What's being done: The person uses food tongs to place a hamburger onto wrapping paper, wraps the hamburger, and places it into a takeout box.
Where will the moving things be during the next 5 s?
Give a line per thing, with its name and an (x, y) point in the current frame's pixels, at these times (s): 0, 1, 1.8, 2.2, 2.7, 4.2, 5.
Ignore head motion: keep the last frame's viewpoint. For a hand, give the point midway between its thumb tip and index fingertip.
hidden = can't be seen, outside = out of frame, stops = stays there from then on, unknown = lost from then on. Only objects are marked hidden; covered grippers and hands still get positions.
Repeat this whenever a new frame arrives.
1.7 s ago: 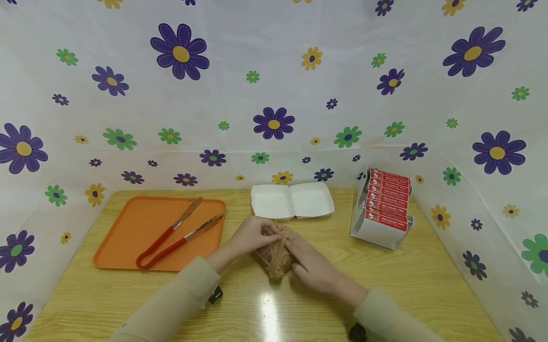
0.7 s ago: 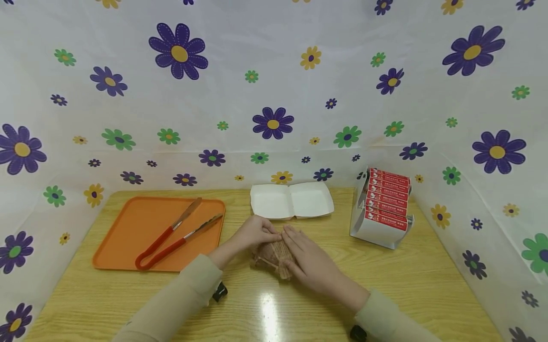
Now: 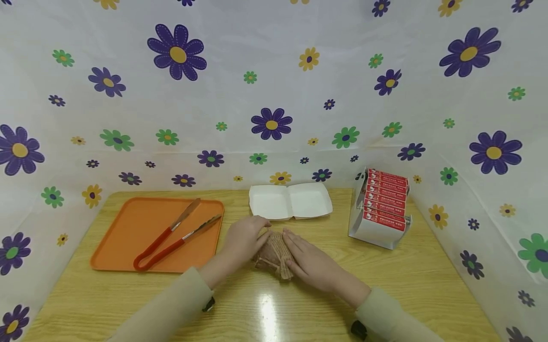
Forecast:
red sticker label: (384, 221) (384, 221) (384, 221) (384, 221) (381, 220) (384, 215) (328, 224)
left hand: (274, 230) (287, 264) (287, 266) unknown
right hand: (286, 245) (293, 239) (346, 217) (361, 214) (365, 212) (371, 209) (319, 212)

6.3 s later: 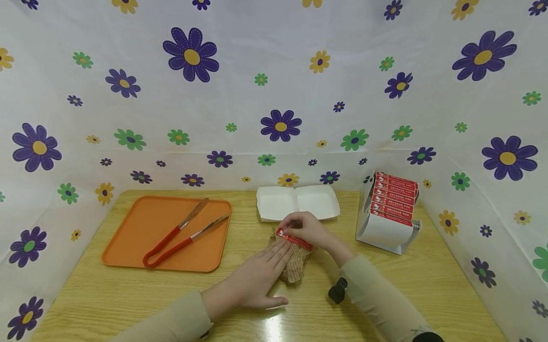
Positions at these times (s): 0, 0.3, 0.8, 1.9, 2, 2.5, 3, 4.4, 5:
hamburger wrapped in brown paper: (290, 259) (290, 260) (288, 265) (277, 256) (276, 255) (272, 256) (269, 257) hidden (267, 257)
red sticker label: (295, 239) (291, 241) (283, 244) (277, 239) (276, 239) (271, 239) stops
left hand: (293, 271) (293, 272) (292, 278) (279, 249) (277, 249) (272, 251) (268, 250) unknown
right hand: (283, 228) (281, 231) (278, 230) (282, 245) (281, 245) (277, 245) (278, 232) (261, 207) (269, 214)

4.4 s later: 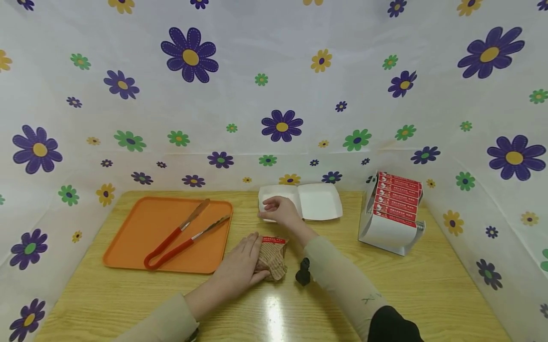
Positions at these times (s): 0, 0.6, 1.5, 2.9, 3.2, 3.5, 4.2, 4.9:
red sticker label: (273, 240) (273, 240) (273, 240) (273, 240) (273, 240) (273, 240) (265, 239) (260, 239)
clamshell takeout box: (301, 202) (305, 202) (314, 211) (317, 229) stops
right hand: (263, 208) (271, 215) (299, 235) (336, 265) (328, 262) (307, 248) (269, 250) (266, 252)

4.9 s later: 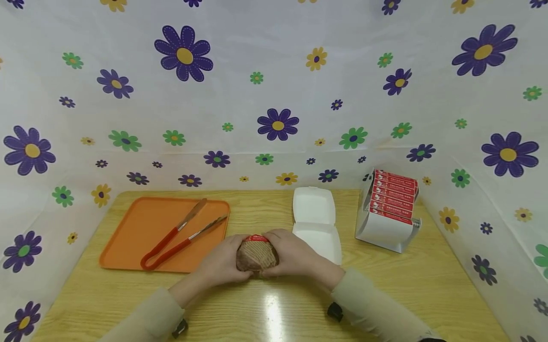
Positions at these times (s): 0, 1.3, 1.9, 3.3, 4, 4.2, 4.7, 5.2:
hamburger wrapped in brown paper: (257, 254) (310, 237) (318, 245) (313, 248) (312, 249) (312, 249) (307, 252) (307, 252)
red sticker label: (257, 238) (312, 220) (318, 227) (315, 231) (313, 231) stops
left hand: (254, 251) (306, 235) (314, 239) (304, 243) (300, 241) (301, 237) (292, 219) (288, 215)
right hand: (263, 251) (317, 232) (322, 241) (318, 243) (320, 241) (324, 231) (329, 214) (329, 212)

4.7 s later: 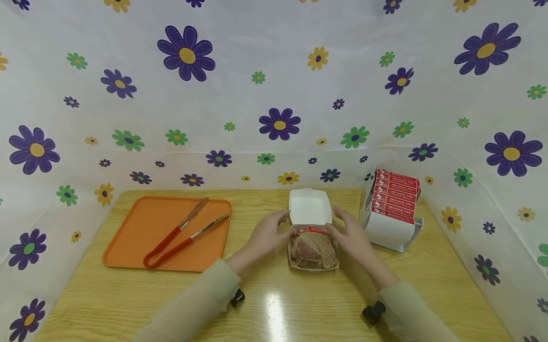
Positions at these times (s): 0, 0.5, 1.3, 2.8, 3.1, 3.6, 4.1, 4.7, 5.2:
clamshell takeout box: (312, 228) (311, 228) (306, 228) (308, 241) (307, 244) (308, 248) stops
left hand: (294, 218) (290, 214) (287, 215) (291, 217) (292, 226) (293, 245) (296, 253) stops
right hand: (331, 214) (331, 212) (326, 214) (331, 222) (329, 233) (327, 246) (322, 254) stops

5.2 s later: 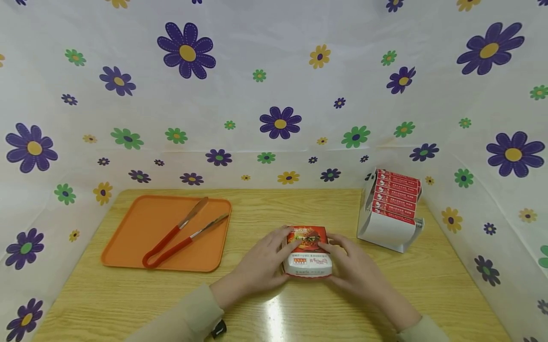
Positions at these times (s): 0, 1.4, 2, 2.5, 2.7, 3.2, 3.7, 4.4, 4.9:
clamshell takeout box: (307, 252) (299, 243) (296, 239) (296, 239) (296, 239) (295, 241) (290, 235) stops
left hand: (298, 255) (294, 233) (297, 236) (296, 236) (297, 236) (296, 240) (286, 243) (285, 248) (284, 249)
right hand: (320, 257) (315, 234) (299, 230) (298, 228) (298, 229) (298, 235) (298, 246) stops

